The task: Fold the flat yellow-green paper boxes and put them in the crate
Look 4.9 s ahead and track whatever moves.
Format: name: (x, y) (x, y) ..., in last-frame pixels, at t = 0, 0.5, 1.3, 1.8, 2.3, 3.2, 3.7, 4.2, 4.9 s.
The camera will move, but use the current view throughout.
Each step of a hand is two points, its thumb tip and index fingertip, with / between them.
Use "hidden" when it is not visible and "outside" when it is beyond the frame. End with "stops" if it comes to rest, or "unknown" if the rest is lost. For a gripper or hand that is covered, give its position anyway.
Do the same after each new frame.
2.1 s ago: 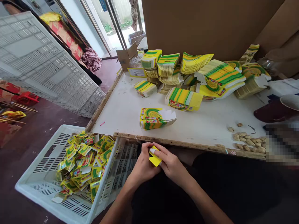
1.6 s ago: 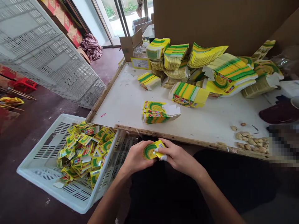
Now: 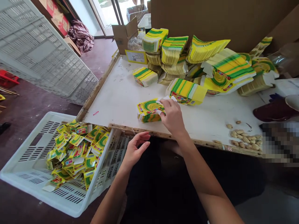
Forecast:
yellow-green paper box: (151, 106) (151, 106) (127, 143) (130, 146) (135, 161) (144, 157) (141, 153) (133, 148) hidden
left hand: (150, 142)/(149, 133) (153, 146)/(152, 139) (112, 142)/(129, 136) (110, 150)/(131, 138) (113, 174)/(121, 138) (147, 161)/(145, 149) (142, 159)/(141, 146) (135, 154)/(129, 141) (105, 141)/(103, 135)
right hand: (161, 110)/(156, 102) (159, 109)/(156, 101) (132, 160)/(132, 145) (135, 159)/(136, 148) (148, 155)/(144, 160) (141, 161)/(138, 140) (146, 157)/(139, 152) (146, 157)/(149, 142) (163, 150)/(161, 148)

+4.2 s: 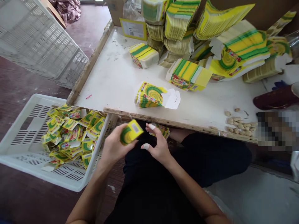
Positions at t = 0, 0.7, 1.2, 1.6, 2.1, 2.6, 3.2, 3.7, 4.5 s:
yellow-green paper box: (164, 131) (157, 135) (152, 136) (152, 137) (149, 139) (152, 136) (153, 133) (150, 137) (144, 140)
white plastic crate: (60, 140) (60, 140) (60, 140) (60, 140) (54, 144) (56, 141) (55, 138) (56, 140) (35, 144)
left hand: (132, 138)/(125, 125) (101, 126)/(98, 120) (66, 129)/(61, 127) (78, 157)/(79, 147) (98, 149)/(97, 150) (97, 150)/(97, 152) (94, 149)/(95, 151) (95, 148)/(92, 147) (146, 136)/(150, 139)
right hand: (143, 141)/(146, 127) (159, 135)/(158, 133) (155, 136)/(152, 134) (154, 136)/(151, 134) (152, 138)/(149, 136) (154, 136)/(151, 134) (154, 136)/(152, 133) (152, 138)/(150, 133) (150, 141)/(144, 132)

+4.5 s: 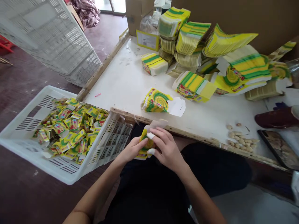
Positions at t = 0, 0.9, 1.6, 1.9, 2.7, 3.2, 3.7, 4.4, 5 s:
yellow-green paper box: (147, 142) (157, 100) (159, 100) (159, 100) (130, 116) (150, 126) (146, 128) (148, 145) (155, 150)
left hand: (150, 139)/(153, 142) (159, 93)/(158, 81) (155, 112)/(158, 95) (155, 111)/(159, 93) (120, 111)/(133, 109) (137, 120)/(145, 114) (141, 127)/(143, 125) (146, 155)/(145, 124) (154, 153)/(157, 136)
right hand: (153, 144)/(148, 135) (167, 102)/(161, 99) (167, 106)/(161, 101) (166, 107)/(162, 100) (132, 138)/(135, 122) (148, 138)/(152, 131) (149, 136)/(152, 137) (157, 144)/(151, 146) (156, 143)/(150, 131)

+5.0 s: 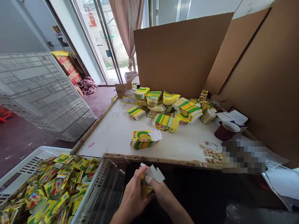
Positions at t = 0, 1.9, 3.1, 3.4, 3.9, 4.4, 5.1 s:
yellow-green paper box: (144, 136) (143, 134) (134, 169) (137, 169) (143, 172) (143, 175) (141, 177)
left hand: (147, 191)/(146, 169) (101, 168)/(91, 163) (125, 171)/(129, 149) (145, 185)/(141, 164) (148, 186)/(144, 164) (142, 184)/(144, 161) (145, 189)/(143, 165)
right hand: (145, 175)/(139, 166) (151, 139)/(147, 133) (145, 164)/(138, 167) (143, 169)/(136, 166) (147, 162)/(138, 160) (142, 168)/(136, 161) (142, 181)/(136, 163)

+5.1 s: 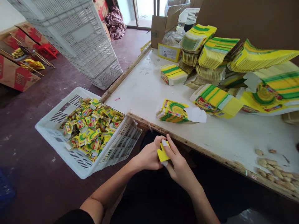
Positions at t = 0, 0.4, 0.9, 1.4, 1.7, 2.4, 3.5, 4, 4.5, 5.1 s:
yellow-green paper box: (164, 152) (161, 147) (147, 133) hidden hidden hidden hidden hidden hidden hidden
yellow-green paper box: (177, 109) (177, 109) (177, 109) (175, 108) (150, 132) (165, 138) (165, 146) (164, 145) (160, 140) (161, 143)
left hand: (164, 162)/(168, 141) (158, 154)/(161, 140) (145, 138)/(141, 125) (149, 138)/(143, 124) (141, 129)/(155, 122) (150, 136)/(151, 121) (165, 154)/(168, 137) (162, 150)/(163, 137) (159, 146)/(159, 132) (160, 149)/(162, 135)
right hand: (164, 157)/(163, 139) (168, 153)/(161, 145) (167, 138)/(172, 123) (187, 122)/(183, 110) (159, 148)/(158, 134) (177, 144)/(170, 144) (165, 153)/(165, 135) (169, 151)/(164, 144) (166, 147)/(161, 142) (169, 150)/(164, 146)

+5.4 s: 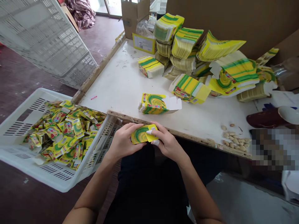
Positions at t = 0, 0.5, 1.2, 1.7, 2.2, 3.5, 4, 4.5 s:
yellow-green paper box: (143, 134) (147, 132) (144, 135) (115, 124) hidden hidden hidden hidden
yellow-green paper box: (155, 101) (155, 101) (155, 101) (155, 101) (154, 101) (148, 136) (153, 142) (151, 134)
left hand: (144, 141)/(145, 127) (146, 137)/(146, 125) (145, 140)/(144, 127) (118, 129)/(108, 118) (137, 134)/(132, 120) (153, 146)/(150, 128) (154, 145)/(155, 131) (146, 141)/(147, 127)
right hand: (152, 139)/(147, 135) (149, 137)/(147, 126) (149, 142)/(147, 133) (151, 127)/(153, 110) (161, 112)/(160, 100) (154, 140)/(151, 131) (154, 132)/(146, 122) (155, 136)/(153, 122)

